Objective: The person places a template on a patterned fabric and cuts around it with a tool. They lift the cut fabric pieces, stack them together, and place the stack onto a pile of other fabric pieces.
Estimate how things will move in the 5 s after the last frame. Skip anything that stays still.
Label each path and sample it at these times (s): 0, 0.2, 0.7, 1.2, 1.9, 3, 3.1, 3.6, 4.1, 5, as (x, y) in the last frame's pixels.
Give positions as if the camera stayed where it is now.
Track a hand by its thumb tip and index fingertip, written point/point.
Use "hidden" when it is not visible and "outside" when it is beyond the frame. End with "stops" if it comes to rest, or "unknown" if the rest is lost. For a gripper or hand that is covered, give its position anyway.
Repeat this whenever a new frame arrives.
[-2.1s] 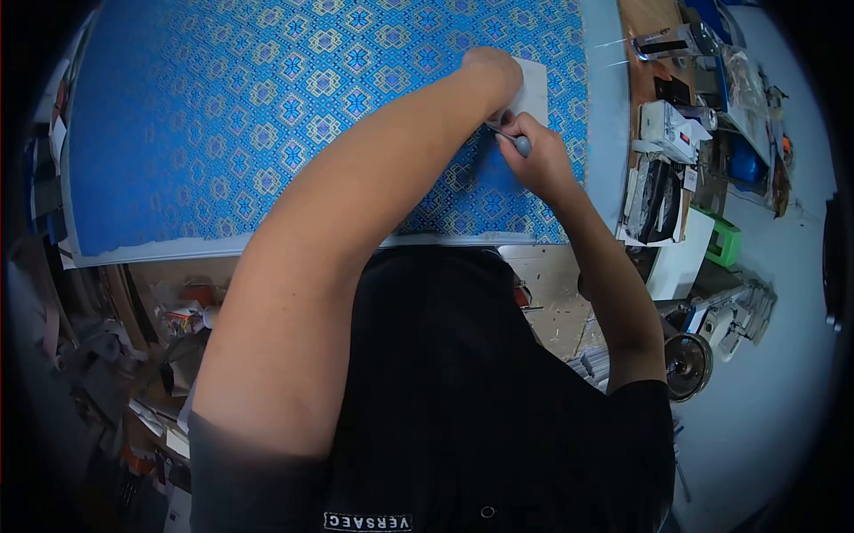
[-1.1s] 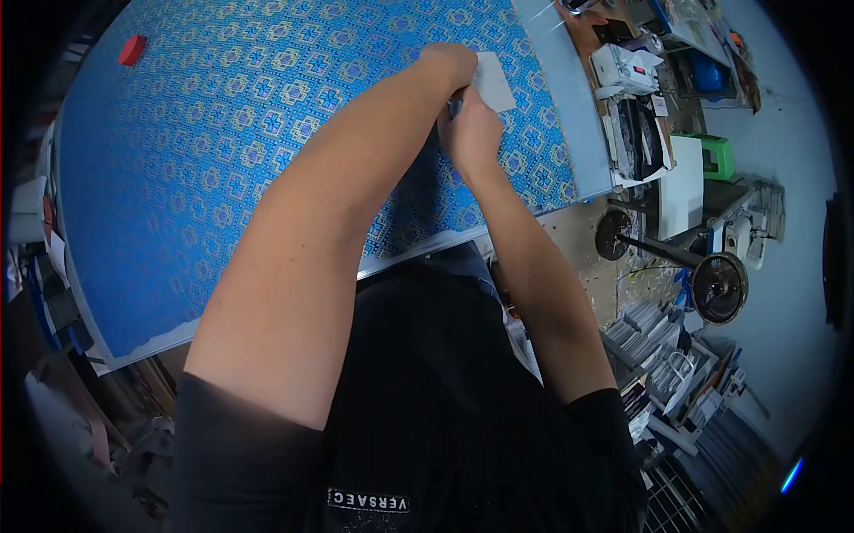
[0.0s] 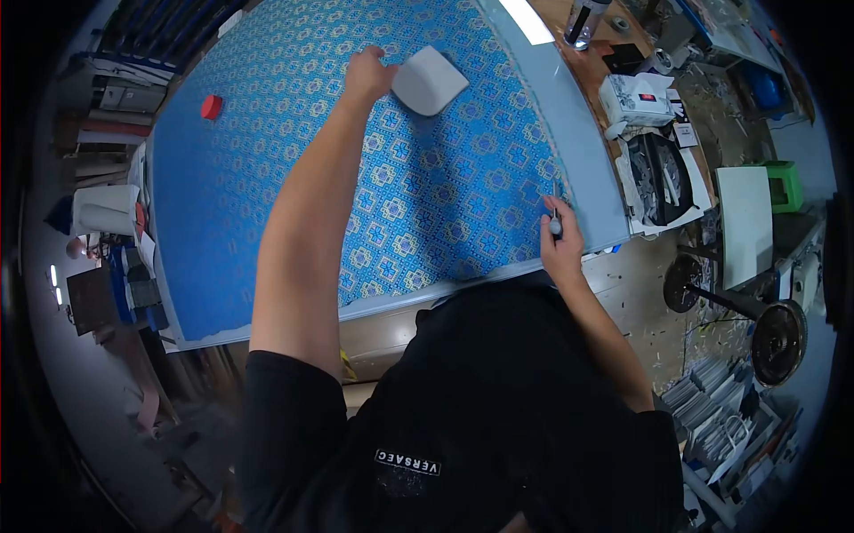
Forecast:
gray-handled cutting tool: (555, 217) (556, 216) (554, 214) (556, 216) (559, 214) (560, 209) (557, 202) (549, 192) stops
stack of blue patterned fabric pieces: hidden hidden (470, 142) (476, 139) (495, 221) (478, 224) (473, 223) (473, 223) (473, 225) (478, 237)
blue patterned fabric piece: hidden hidden hidden hidden hidden hidden hidden (395, 166) (401, 246) (404, 249)
left hand: (412, 78)/(404, 69) (432, 116)/(426, 101) (477, 147)/(464, 120) (480, 148)/(456, 120) (502, 227)/(495, 191) (448, 207)/(441, 189) (422, 189)/(411, 167) (396, 171)/(379, 154) (407, 251)/(396, 212) (420, 250)/(404, 217)
right hand: (545, 217)/(550, 198) (545, 218)/(551, 197) (545, 217)/(552, 196) (547, 217)/(554, 197) (549, 216)/(556, 196) (549, 212)/(555, 190) (550, 212)/(552, 187) (508, 213)/(507, 188) (488, 233)/(502, 202) (494, 249)/(503, 227)

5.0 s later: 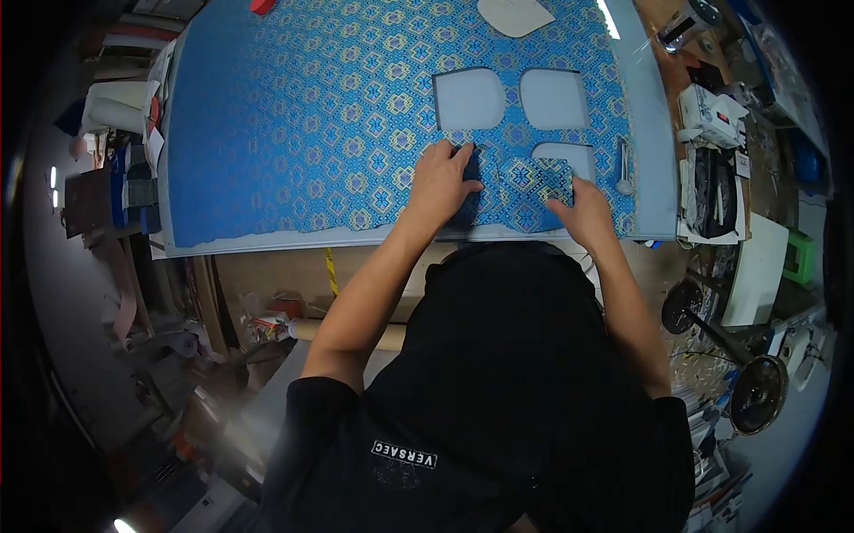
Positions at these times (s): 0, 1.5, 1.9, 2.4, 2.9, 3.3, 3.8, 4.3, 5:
stack of blue patterned fabric pieces: (536, 191) (554, 189) (554, 183) (538, 184) (545, 187) (525, 191) stops
blue patterned fabric piece: (460, 180) (325, 158) (394, 138) (406, 194) (391, 191) (384, 178) (382, 113) (384, 109) (384, 106)
left hand: (477, 186)/(471, 145) (301, 153)/(297, 151) (358, 143)/(359, 143) (429, 182)/(418, 163) (401, 202)/(390, 163) (402, 187)/(384, 150) (381, 119)/(373, 88) (391, 122)/(381, 83) (396, 124)/(384, 87)
right hand: (553, 206)/(566, 187) (566, 199)/(565, 183) (575, 194)/(572, 178) (549, 193)/(553, 174) (557, 197)/(559, 180) (540, 196)/(542, 181) stops

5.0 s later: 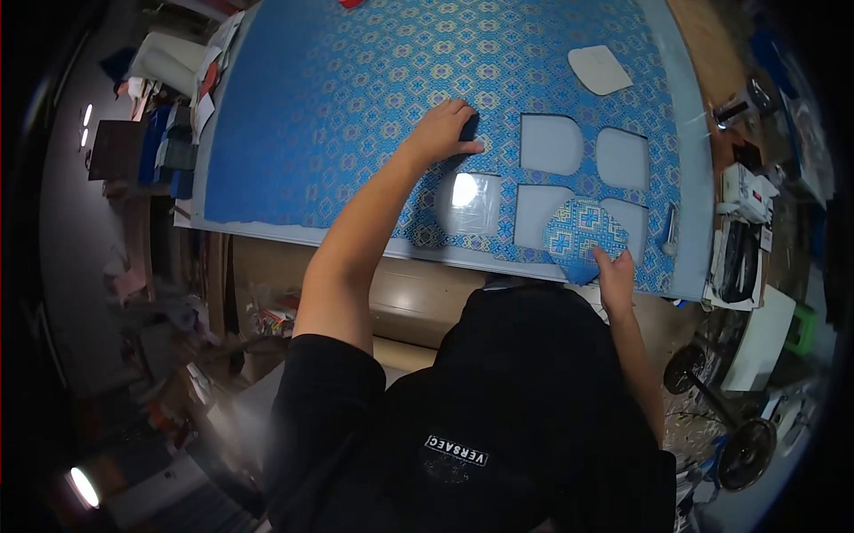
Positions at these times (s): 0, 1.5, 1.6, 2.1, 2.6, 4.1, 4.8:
stack of blue patterned fabric pieces: (584, 239) (582, 245) (584, 244) (565, 223) (519, 216) (478, 242) (484, 244)
left hand: (480, 152)/(474, 113) (569, 222)/(568, 182) (558, 230)/(549, 193) (521, 213)/(516, 199) (391, 204)/(386, 176) (395, 147)/(393, 132) (404, 131)/(400, 105)
right hand: (597, 248)/(600, 237) (612, 238)/(601, 227) (597, 246)/(598, 229) (567, 241)/(567, 217) (525, 227)/(531, 215) (481, 250)/(490, 242) (488, 252)/(497, 243)

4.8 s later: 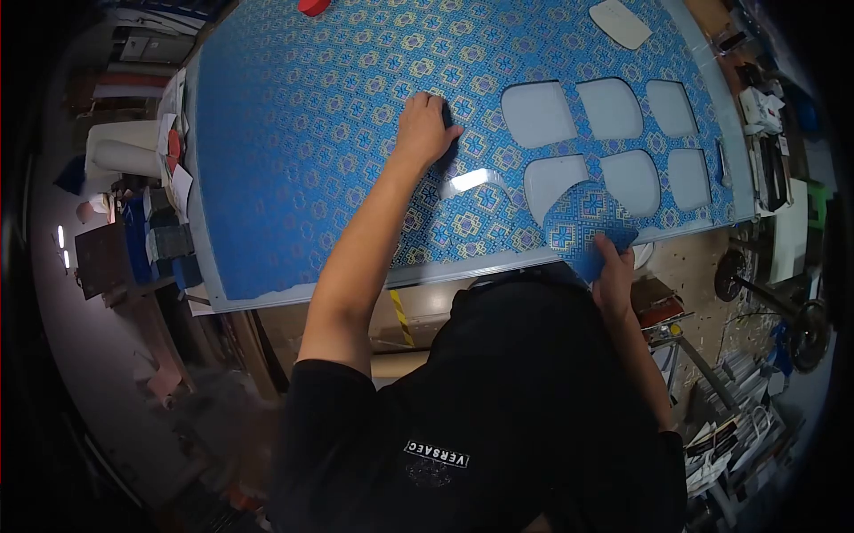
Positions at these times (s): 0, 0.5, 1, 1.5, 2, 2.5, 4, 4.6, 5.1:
stack of blue patterned fabric pieces: (590, 229) (595, 227) (578, 202) (518, 208) (491, 208) (492, 240) (482, 238) (474, 231) (477, 228)
blue patterned fabric piece: (451, 128) (491, 214) (492, 208) hidden hidden hidden hidden hidden hidden
left hand: (457, 130)/(441, 102) (478, 218)/(469, 181) (478, 224)/(468, 203) (494, 232)/(458, 211) (432, 195)/(461, 184) (397, 227)/(386, 200) (411, 167)/(421, 152) (354, 187)/(354, 173) (328, 246)/(323, 226)
right hand: (599, 236)/(600, 224) (604, 233)/(604, 219) (589, 212)/(586, 196) (562, 187)/(529, 183) (510, 240)/(508, 204) (496, 246)/(503, 230) (521, 223)/(496, 208) (498, 226)/(488, 217) (500, 225)/(491, 217)

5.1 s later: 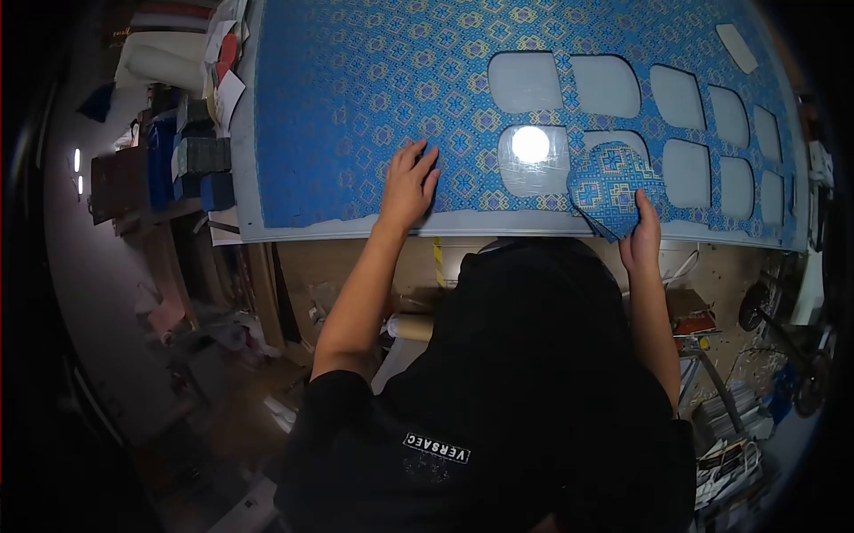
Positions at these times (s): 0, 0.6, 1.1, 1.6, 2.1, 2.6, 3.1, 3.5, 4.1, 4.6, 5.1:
stack of blue patterned fabric pieces: (614, 188) (615, 189) (616, 190) (615, 189) (614, 188) (616, 189) (587, 163) (568, 163) (528, 203) (359, 287) (284, 265)
blue patterned fabric piece: (447, 171) (446, 163) (440, 91) (441, 92) (480, 46) hidden hidden hidden hidden hidden hidden
left hand: (435, 171)/(434, 147) (442, 154)/(437, 132) (428, 79)/(434, 62) (438, 80)/(433, 62) (472, 62)/(461, 34) (585, 187)/(567, 156) (566, 178)/(551, 129) (564, 188)/(537, 153) (508, 218)/(497, 200) (348, 294)/(338, 276) (273, 267)/(276, 261)
right hand: (642, 190)/(628, 181) (640, 192)/(629, 183) (640, 193)/(630, 183) (640, 192)/(630, 182) (640, 191)/(629, 180) (673, 198)/(638, 172) (601, 184)/(602, 155) (581, 178)/(577, 152) (546, 210)/(543, 189) (368, 290)/(362, 269) (288, 268)/(287, 250)

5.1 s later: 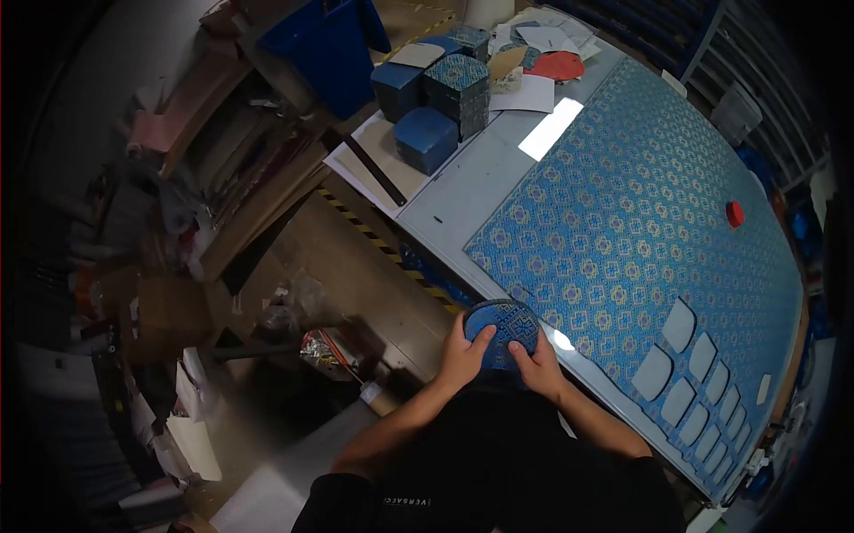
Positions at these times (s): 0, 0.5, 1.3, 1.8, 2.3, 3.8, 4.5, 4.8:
stack of blue patterned fabric pieces: (500, 334) (474, 211) (513, 49) (512, 53) (513, 53) (510, 52) (531, 45) (574, 46)
left hand: (491, 326)/(481, 314) (453, 208)/(453, 204) (552, 236)/(570, 273) (555, 247)/(566, 275) (560, 246)/(572, 261) (555, 258)/(561, 265) (549, 251)/(552, 254) (554, 261)/(555, 261)
right hand: (510, 345)/(514, 323) (489, 218)/(496, 199) (517, 52)/(521, 53) (515, 57)/(519, 57) (515, 57)/(519, 57) (514, 57)/(519, 56) (533, 52)/(537, 52) (577, 55)/(578, 55)

